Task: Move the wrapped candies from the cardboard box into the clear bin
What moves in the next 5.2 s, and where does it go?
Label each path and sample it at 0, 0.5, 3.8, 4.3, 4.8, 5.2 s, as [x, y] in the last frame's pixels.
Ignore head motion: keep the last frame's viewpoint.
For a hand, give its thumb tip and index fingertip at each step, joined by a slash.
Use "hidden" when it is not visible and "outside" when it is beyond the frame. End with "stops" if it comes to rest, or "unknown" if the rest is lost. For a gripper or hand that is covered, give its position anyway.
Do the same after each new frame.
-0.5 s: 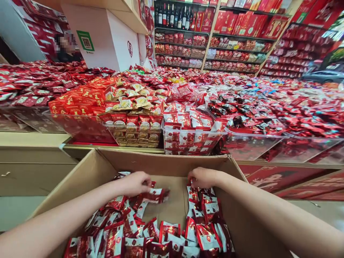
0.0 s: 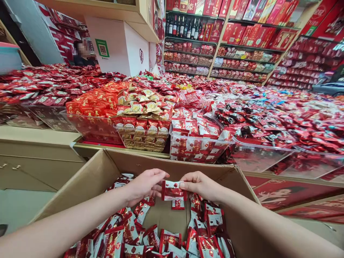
red and white wrapped candy: [173, 190] [171, 183] hidden [158, 207] hidden hidden
red and white wrapped candy: hidden hidden hidden [182, 195] [176, 193] [178, 189]
left hand: [168, 173]/[170, 179] [174, 188]/[173, 172] [137, 244]/[143, 245] [157, 200]/[164, 201] [172, 187]/[174, 185] [172, 181]/[173, 173]
right hand: [180, 186]/[177, 191] [183, 179]/[176, 173] [192, 235]/[196, 236] [183, 181]/[184, 185] [184, 177]/[185, 190] [182, 178]/[184, 185]

